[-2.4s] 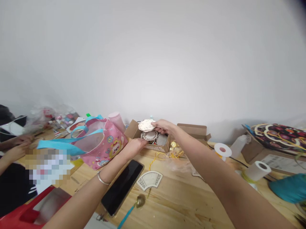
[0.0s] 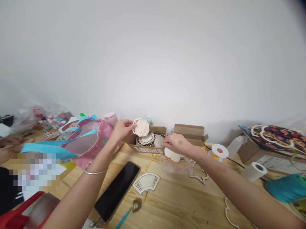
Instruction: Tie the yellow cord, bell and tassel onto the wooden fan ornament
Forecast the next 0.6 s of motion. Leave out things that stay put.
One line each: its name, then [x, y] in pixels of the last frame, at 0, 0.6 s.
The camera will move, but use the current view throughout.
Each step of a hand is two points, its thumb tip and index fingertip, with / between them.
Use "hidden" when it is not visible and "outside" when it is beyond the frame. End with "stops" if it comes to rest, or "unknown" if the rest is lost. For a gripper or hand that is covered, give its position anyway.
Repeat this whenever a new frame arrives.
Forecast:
stack of round wooden cutouts: [141, 127] [145, 136]
left hand: [140, 125]/[136, 124] [140, 135]/[141, 134]

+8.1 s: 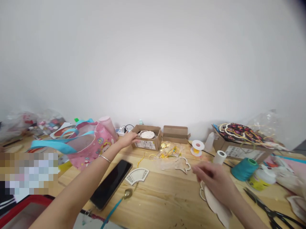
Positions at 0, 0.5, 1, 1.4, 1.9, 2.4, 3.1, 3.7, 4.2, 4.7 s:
solid wooden flower cutout: [218, 205] outside [210, 220] [215, 205] [205, 204] [178, 209] [178, 222] [183, 192] [179, 192] [181, 196]
wooden flower outline frame: [183, 165] [183, 165] [183, 165] [183, 165] [183, 165] [183, 165] [192, 171] [194, 170] stops
large black scissors: [270, 212] [270, 212] [270, 212] [270, 212] [270, 212] [270, 212] [270, 212] [270, 212] [280, 217] outside
left hand: [141, 141]/[137, 141] outside/[169, 219] [203, 215]/[204, 222] [162, 195]/[166, 217] [185, 211]/[183, 199] [178, 206]/[178, 207] [174, 216]/[173, 205] [179, 197]/[178, 190] [183, 195]/[179, 183] [187, 205]/[183, 190]
right hand: [192, 166]/[198, 181] [226, 206]/[224, 217] [214, 219]/[208, 213] [220, 214]/[216, 218] [214, 216]/[205, 218] unknown

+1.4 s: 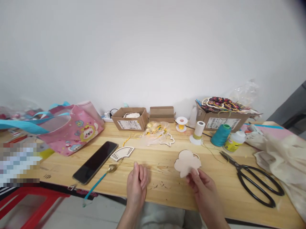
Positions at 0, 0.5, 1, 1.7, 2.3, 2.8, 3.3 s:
solid wooden flower cutout: [187, 163] [179, 164] [154, 171] [153, 181] [159, 157] [157, 159] [158, 162]
wooden flower outline frame: [167, 140] [167, 140] [167, 140] [173, 144] [176, 142] stops
large black scissors: [246, 174] [246, 174] [246, 174] [246, 174] [246, 174] [243, 168] [271, 167]
left hand: [139, 162]/[143, 180] [161, 173]/[161, 165] [154, 169]/[156, 172] [150, 177]/[152, 171] [156, 163]/[158, 159] [161, 161]/[159, 153] [163, 168]/[163, 159]
right hand: [191, 170]/[188, 174] [186, 173]/[179, 176] unknown

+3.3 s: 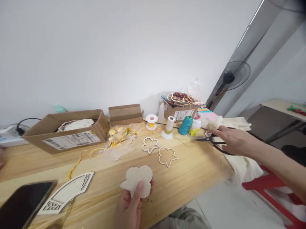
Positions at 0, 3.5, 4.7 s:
solid wooden flower cutout: [138, 181] [129, 174] [129, 174]
large black scissors: [216, 142] [189, 163] [189, 163]
left hand: [146, 185]/[141, 171] [127, 175]/[106, 164] [113, 135]/[113, 135]
right hand: [222, 143]/[209, 133] [205, 133]/[203, 135] [192, 174]/[190, 177]

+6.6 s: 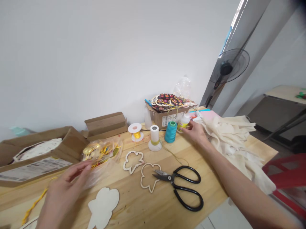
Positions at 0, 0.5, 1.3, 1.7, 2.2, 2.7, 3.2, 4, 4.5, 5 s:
white glue bottle with yellow label: [185, 122] [179, 126] stops
white thread cone: [154, 137] [154, 137] [153, 135] [156, 128] [160, 139] [169, 137] [168, 143] [172, 141] [179, 138] [176, 142]
left hand: [92, 166]/[92, 164] [92, 167]/[92, 163] [88, 169]/[92, 164] [87, 170]/[91, 166] [89, 170]/[93, 165] [136, 156]/[139, 156] [155, 138]/[155, 139] unknown
right hand: [181, 127]/[182, 124] [180, 132]/[180, 127] [149, 141]/[155, 141] [152, 133]/[158, 134] [157, 143]/[163, 142] [165, 141]/[172, 143] [164, 147]/[171, 148] [168, 145]/[174, 147] [176, 142]/[181, 141] [194, 141]/[196, 138]

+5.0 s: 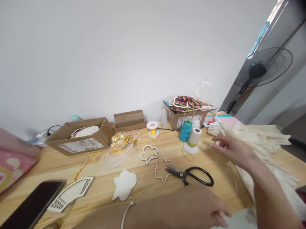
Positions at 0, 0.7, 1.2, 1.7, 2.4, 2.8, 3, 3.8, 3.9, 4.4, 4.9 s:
left hand: [220, 215]/[225, 222] [115, 150]/[119, 152] [112, 148]/[116, 148] [110, 150]/[114, 148] [103, 150]/[109, 147] [104, 150]/[109, 148] [105, 150]/[110, 148] [106, 150]/[110, 147] [106, 150]/[110, 147] [107, 150]/[111, 147] [111, 151]/[115, 148]
right hand: [210, 143]/[211, 141] [181, 141]/[180, 145] [167, 137]/[168, 134] [173, 136]/[171, 138] [166, 136]/[168, 132] [166, 138]/[167, 134] [168, 137]/[168, 135] [167, 137]/[168, 133] [166, 137]/[169, 134] [174, 140]/[179, 143] [213, 177]/[227, 185]

